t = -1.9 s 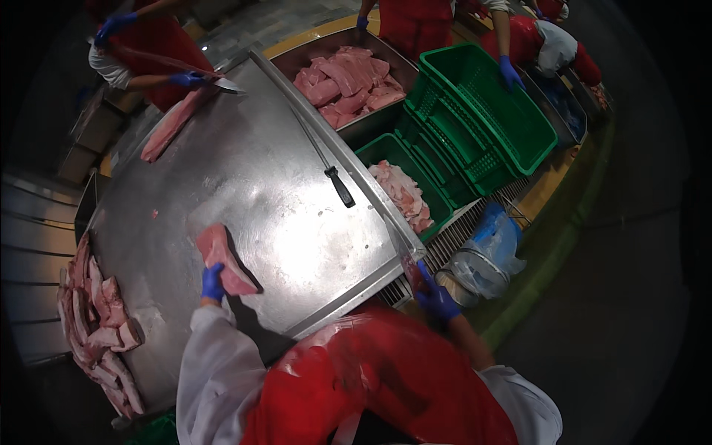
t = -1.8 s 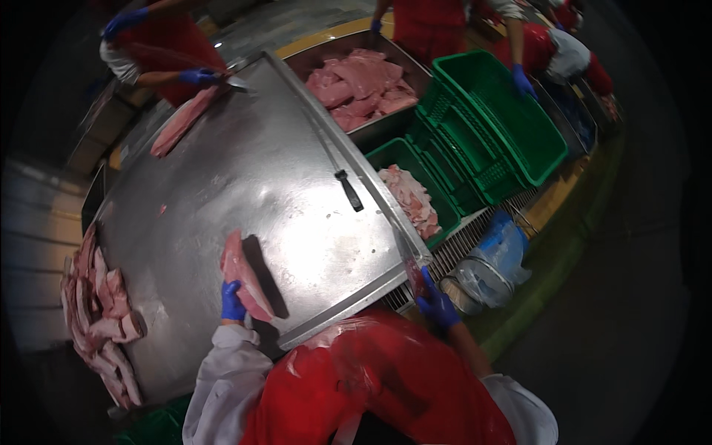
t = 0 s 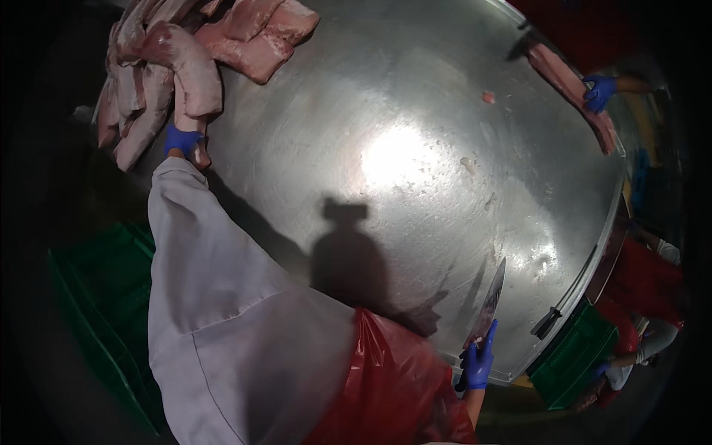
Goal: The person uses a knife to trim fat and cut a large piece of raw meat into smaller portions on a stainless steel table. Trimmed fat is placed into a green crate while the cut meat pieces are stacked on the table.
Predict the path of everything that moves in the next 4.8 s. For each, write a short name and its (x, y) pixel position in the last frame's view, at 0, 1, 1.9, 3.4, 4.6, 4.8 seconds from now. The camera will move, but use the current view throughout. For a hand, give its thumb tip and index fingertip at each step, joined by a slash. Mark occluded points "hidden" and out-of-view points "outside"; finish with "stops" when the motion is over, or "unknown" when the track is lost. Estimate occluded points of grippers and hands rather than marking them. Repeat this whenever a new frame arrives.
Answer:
large black-handled knife: (485, 317) (494, 341) (509, 290) (485, 258) (471, 272) (461, 284)
long fat-covered pork loin: (192, 87) (388, 195) (384, 217) (416, 224) (437, 197) (435, 199)
left hand: (205, 133)/(183, 119) (406, 255)/(403, 212) (476, 196)/(463, 175) (503, 203)/(517, 187) (457, 278)/(476, 250) (453, 270)/(472, 244)
right hand: (473, 343)/(495, 323) (483, 357)/(506, 343) (496, 304)/(516, 283) (483, 260)/(501, 233) (472, 272)/(491, 245) (461, 287)/(479, 260)

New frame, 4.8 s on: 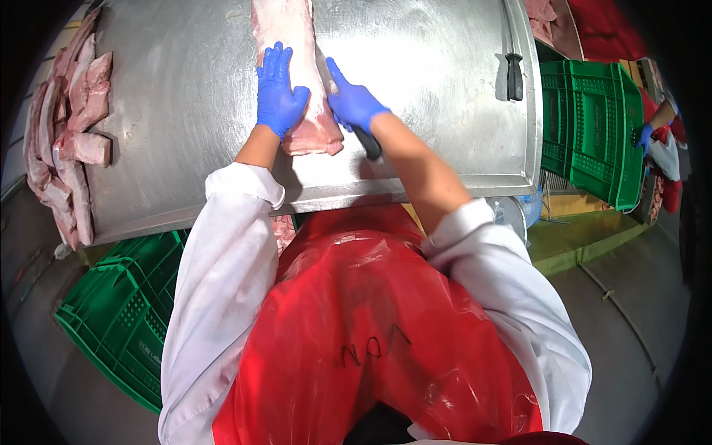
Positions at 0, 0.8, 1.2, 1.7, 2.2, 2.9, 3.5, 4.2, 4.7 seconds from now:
large black-handled knife: (336, 96) (453, 186) (487, 180) (481, 114) (395, 69) (327, 136) (336, 200) (375, 102) (436, 159)
long fat-covered pork loin: (293, 65) (282, 47) (283, 80) (322, 87) (312, 95) (341, 88) (328, 98) stops
long strip of fatty trimming: hidden hidden hidden hidden outside (234, 89) (104, 280) (203, 278) hidden
left hand: (303, 88)/(290, 52) (297, 24)/(270, 21) (271, 60)/(283, 52) (374, 14)/(364, 11) (357, 3)/(346, 4) unknown
right hand: (333, 96)/(333, 61) (451, 215)/(466, 173) (482, 206)/(501, 172) (478, 133)/(492, 99) (404, 76)/(379, 41) (335, 140)/(307, 105) (367, 200)/(330, 184) (385, 114)/(369, 77) (451, 182)/(439, 137)

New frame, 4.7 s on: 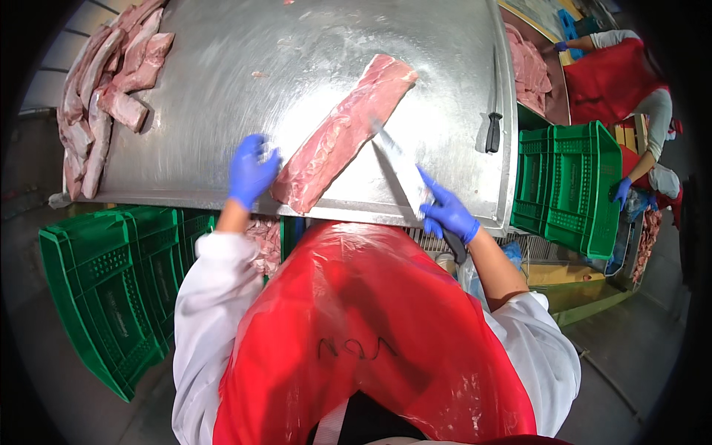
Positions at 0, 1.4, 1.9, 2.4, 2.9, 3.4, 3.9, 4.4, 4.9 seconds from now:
large black-handled knife: (414, 189) (346, 166) (351, 195) (317, 192) (275, 205) (403, 149) (410, 90) (403, 92) (389, 103)
thin strip of meat trimming: hidden (301, 127) (266, 156) (259, 173) (187, 210) (218, 251) hidden hidden hidden
left hand: (278, 150)/(263, 138) (293, 109)/(294, 111) (243, 142)/(243, 138) (238, 158)/(236, 151) (143, 236)/(139, 205) (205, 248)/(196, 244) (324, 186)/(308, 146) (311, 183)/(313, 148) (297, 174)/(307, 142)
right hand: (424, 209)/(419, 172) (359, 174)/(334, 148) (358, 195)/(336, 172) (322, 190)/(298, 168) (293, 216)/(264, 200) (405, 174)/(413, 138) (409, 98)/(421, 72) (400, 101)/(409, 77) (388, 111)/(395, 85)

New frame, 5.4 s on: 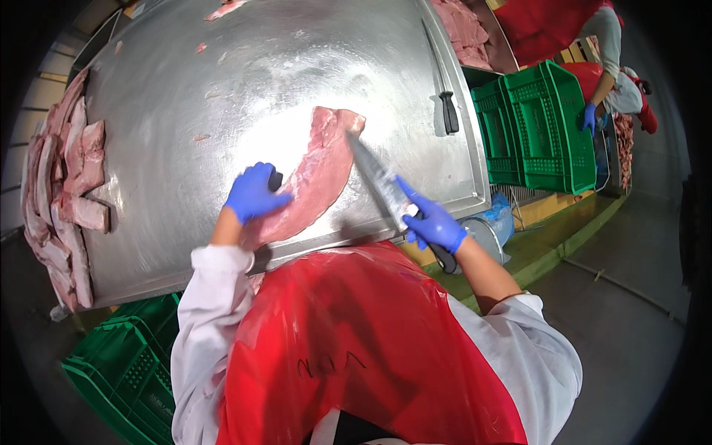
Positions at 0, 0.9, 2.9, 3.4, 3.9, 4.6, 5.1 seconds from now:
large black-handled knife: (396, 200) (359, 167) (383, 169) (429, 174) (444, 199) (463, 192) (485, 181)
long fat-covered pork loin: (314, 184) (311, 181) (300, 188) (299, 170) (212, 167) (250, 187) (250, 187)
black-handled honing steel: (442, 81) (442, 81) (442, 81) (442, 81) (442, 81) (442, 81) (421, 86)
left hand: (288, 199)/(272, 177) (313, 117)/(303, 127) (202, 298)/(195, 299) (332, 161)/(305, 134) (192, 192)/(193, 139) (307, 167)/(291, 146) (416, 121)/(407, 118)
right hand: (409, 216)/(402, 175) (365, 174)/(351, 144) (395, 185)/(381, 152) (431, 198)/(434, 162) (440, 217)/(451, 186) (455, 213)/(460, 201) (479, 200)/(485, 182)

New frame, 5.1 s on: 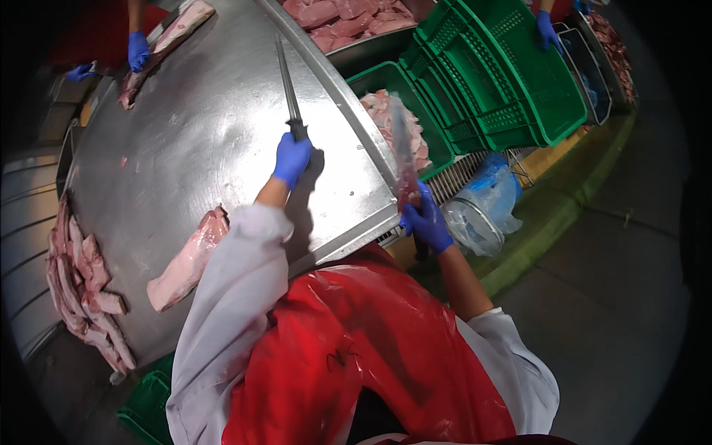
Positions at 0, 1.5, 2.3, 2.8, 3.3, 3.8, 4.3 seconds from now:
large black-handled knife: (407, 178) (328, 136) (325, 186) (392, 199) (362, 182) (238, 212) (248, 240)
black-handled honing steel: (291, 106) (168, 269) (216, 224) (254, 156) (282, 79) stops
left hand: (308, 142)/(302, 141) (222, 310)/(229, 308) (199, 324)/(195, 322) (264, 196)/(258, 190) (253, 155)/(240, 135) (218, 233)/(208, 214) (217, 226)/(210, 208)
right hand: (404, 206)/(410, 179) (356, 161)/(329, 148) (355, 189)/(361, 185) (403, 216)/(406, 227) (363, 204)/(363, 207) (244, 221)/(236, 193) (259, 251)/(247, 221)

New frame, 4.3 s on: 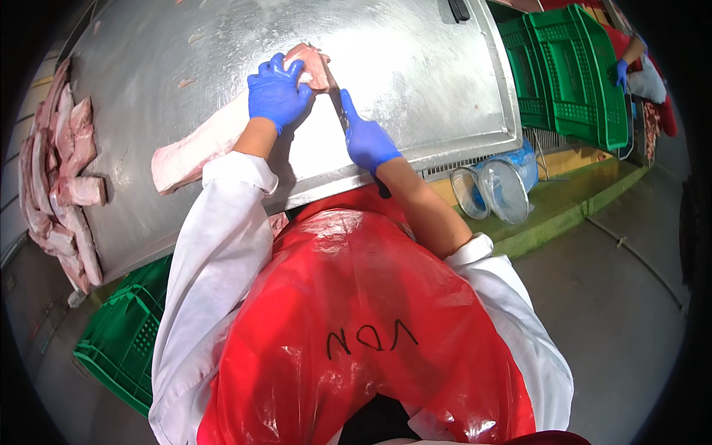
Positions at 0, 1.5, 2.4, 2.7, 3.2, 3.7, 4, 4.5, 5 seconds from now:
large black-handled knife: (343, 113) (444, 99) (297, 63) (289, 75) (398, 121) (404, 66) (376, 57) (288, 63) (308, 90)
long fat-covered pork loin: (239, 122) (228, 110) (233, 85) (227, 89) (242, 88) stops
left hand: (304, 86)/(299, 65) (247, 219)/(230, 201) (226, 98)/(225, 88) (209, 94)/(208, 89) (238, 71)/(219, 68) (282, 76)/(277, 73) (276, 71)/(264, 78) (264, 73)/(262, 83) (230, 65)/(232, 71)
right hand: (354, 129)/(349, 92) (451, 120)/(454, 81) (298, 76)/(296, 40) (292, 89)/(289, 54) (403, 137)/(400, 99) (411, 86)/(410, 50) (387, 78)/(378, 43) (311, 71)/(289, 52) (322, 93)/(289, 72)

